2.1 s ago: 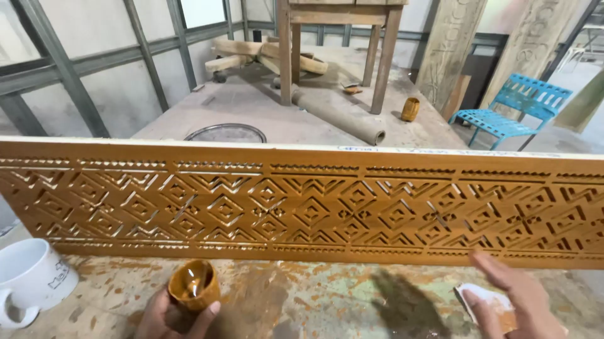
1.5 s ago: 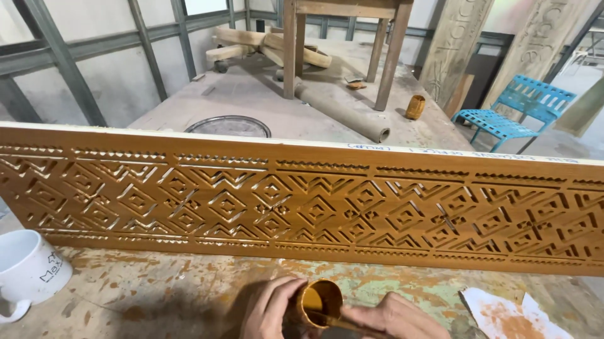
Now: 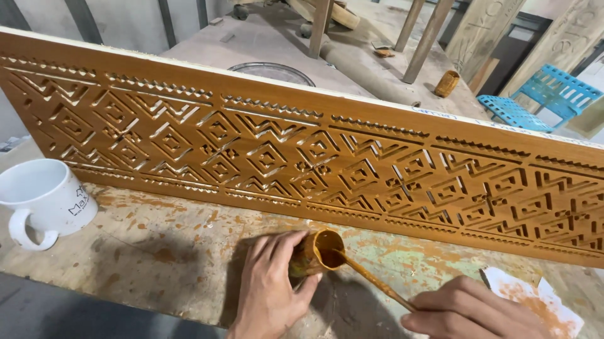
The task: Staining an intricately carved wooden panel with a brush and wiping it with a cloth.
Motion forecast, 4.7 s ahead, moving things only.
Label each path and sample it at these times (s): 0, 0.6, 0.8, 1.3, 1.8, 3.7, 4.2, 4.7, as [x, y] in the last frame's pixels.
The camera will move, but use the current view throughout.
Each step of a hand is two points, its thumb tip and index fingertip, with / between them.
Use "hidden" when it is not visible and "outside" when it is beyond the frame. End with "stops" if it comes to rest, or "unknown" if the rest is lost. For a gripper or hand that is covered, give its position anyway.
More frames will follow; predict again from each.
small stain-coated cup: [319, 253] [317, 263] [315, 270] [319, 273] [307, 265] [304, 249] stops
thin wooden paintbrush: [392, 294] [431, 275] [429, 277] [399, 293] [432, 301] [309, 293] [331, 288] [362, 282]
left hand: [315, 276]/[303, 232] [315, 288]/[301, 239] [308, 292]/[300, 242] [307, 292]/[304, 246] [309, 288]/[293, 244] [317, 276]/[299, 243] [318, 273]/[300, 233] [321, 281]/[302, 235]
right hand: outside/[410, 311] [454, 276]/[439, 268] [451, 281]/[436, 271] [396, 296]/[390, 289] [460, 312]/[449, 302] [351, 314]/[340, 316] unknown

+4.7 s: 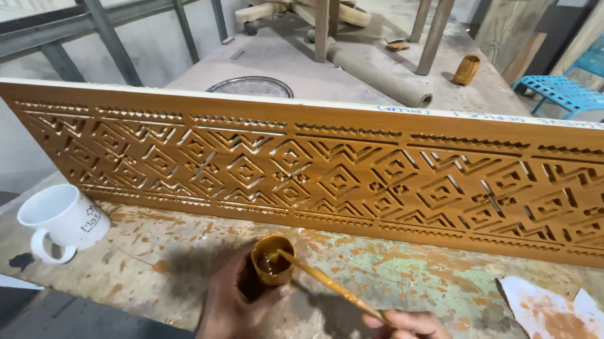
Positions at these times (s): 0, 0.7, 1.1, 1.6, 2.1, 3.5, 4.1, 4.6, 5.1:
small stain-coated cup: [273, 261] [267, 265] [264, 269] [265, 268] [268, 268] [270, 277] [268, 271] [263, 266] [263, 263]
thin wooden paintbrush: [340, 290] [394, 223] [373, 225] [341, 224] [343, 217] [331, 295] [358, 287] [402, 299] [378, 239]
left hand: [286, 290]/[270, 245] [274, 292]/[262, 251] [273, 296]/[260, 251] [272, 297]/[262, 253] [276, 296]/[262, 252] [263, 297]/[257, 253] [271, 293]/[254, 249] [269, 287]/[250, 246] [268, 286]/[249, 244]
right hand: [404, 333]/[396, 319] [410, 238]/[410, 230] [381, 234]/[381, 228] [341, 228]/[350, 229] [342, 220]/[349, 218] [331, 311]/[326, 295] [377, 289]/[371, 290] [423, 321]/[416, 306] [384, 254]/[382, 240]

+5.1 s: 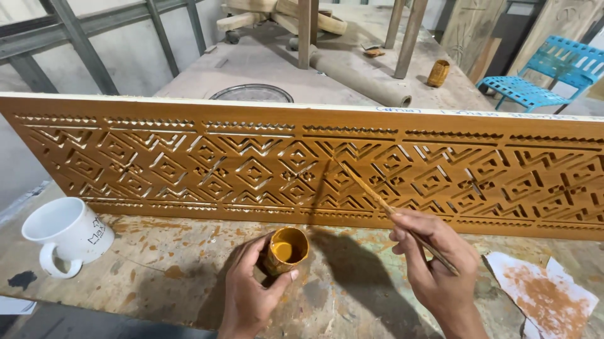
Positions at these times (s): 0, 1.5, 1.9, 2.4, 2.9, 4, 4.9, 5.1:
thin wooden paintbrush: [394, 216] [357, 191] [378, 198] [354, 202] [356, 205] [356, 197] [347, 198] [353, 204]
right hand: [401, 228]/[398, 216] [352, 194]/[352, 186] [369, 200]/[377, 196] [345, 208]/[351, 207] [346, 206]/[356, 206] [344, 195]/[359, 198] [340, 198]/[351, 195] [343, 203]/[355, 203]

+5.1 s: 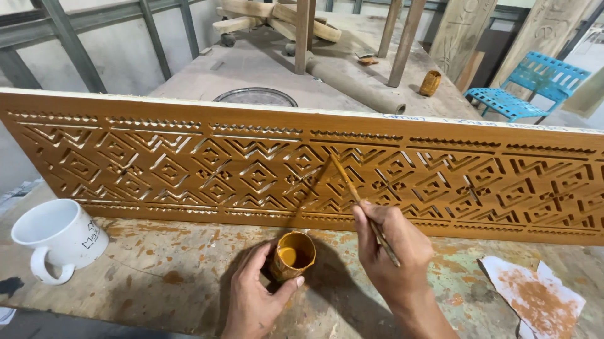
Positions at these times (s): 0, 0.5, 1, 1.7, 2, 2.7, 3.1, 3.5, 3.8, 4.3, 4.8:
small stain-coated cup: [293, 256] [296, 257] [296, 260] [294, 259] [292, 260] [295, 258] [293, 258] [288, 260] [285, 257] [280, 257] [287, 255]
thin wooden paintbrush: [365, 210] [375, 215] [375, 210] [368, 206] [371, 200] [345, 252] [330, 246] stops
stained white cloth: [535, 296] [535, 296] [535, 296] [535, 296] [535, 296] [535, 296] [535, 296] [505, 272] [336, 151] [356, 163] [347, 173]
right hand: [358, 209]/[370, 209] [373, 225]/[370, 213] [370, 215]/[367, 206] [362, 221]/[364, 213] [360, 210]/[364, 205] [343, 255]/[341, 250] [470, 271]/[492, 239] [557, 287]/[561, 279] [387, 154]/[393, 159] [386, 190]/[359, 171] [356, 206]/[328, 180]

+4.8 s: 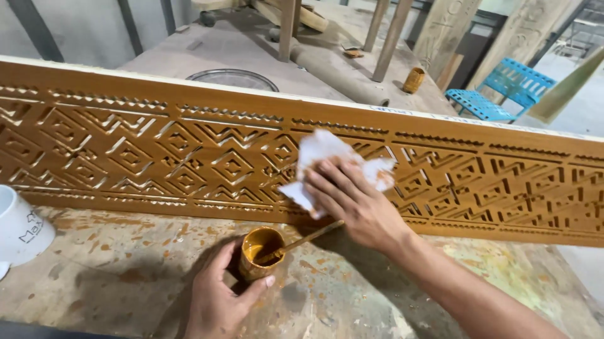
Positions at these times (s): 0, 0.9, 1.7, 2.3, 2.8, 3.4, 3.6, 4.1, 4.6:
small stain-coated cup: [261, 252] [279, 262] [318, 287] [319, 299] [310, 299] [312, 297] [307, 295] [298, 288] [288, 272]
thin wooden paintbrush: [302, 241] [302, 241] [368, 292] [390, 300] [392, 305] [397, 291] [408, 286] [415, 304] [382, 295]
stained white cloth: [332, 169] [476, 291] [491, 294] stops
left hand: [269, 277]/[248, 240] [290, 286]/[270, 247] [313, 310]/[305, 261] [315, 324]/[302, 267] [307, 323]/[296, 272] [309, 322]/[295, 273] [303, 322]/[289, 272] [297, 316]/[281, 266] [292, 301]/[270, 249]
right hand: [336, 206]/[310, 177] [490, 308]/[492, 281] [396, 298]/[392, 294] [400, 307]/[394, 306] [409, 318]/[398, 311] [406, 294]/[405, 297] [425, 284]/[425, 293] [424, 310]/[419, 305] [395, 303]/[388, 294]

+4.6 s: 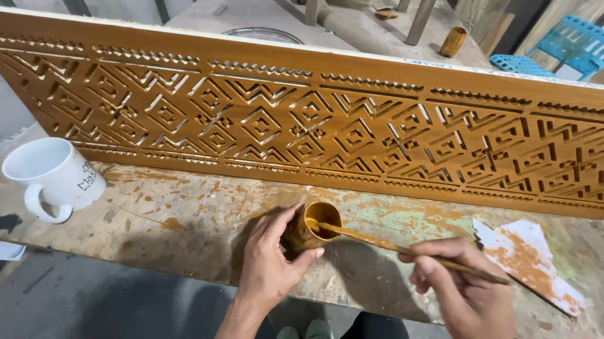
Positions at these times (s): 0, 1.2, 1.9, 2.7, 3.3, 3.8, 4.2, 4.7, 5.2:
small stain-coated cup: [315, 226] [293, 210] [277, 205] stops
thin wooden paintbrush: [412, 252] [447, 242] [375, 206] [333, 203] [343, 204] [330, 200] [333, 198] [344, 213] [337, 210]
left hand: [319, 253]/[298, 202] [300, 233]/[273, 193] [282, 226]/[259, 189] [281, 225]/[258, 188] [283, 227]/[260, 191] [285, 228]/[261, 191] [286, 229]/[262, 192] stops
right hand: [427, 260]/[419, 251] [456, 248]/[454, 241] [364, 201]/[366, 196] [317, 201]/[324, 200] [332, 203]/[333, 193] [323, 214]/[318, 199] [328, 217]/[320, 199] [342, 229]/[333, 205] [336, 224]/[329, 203]

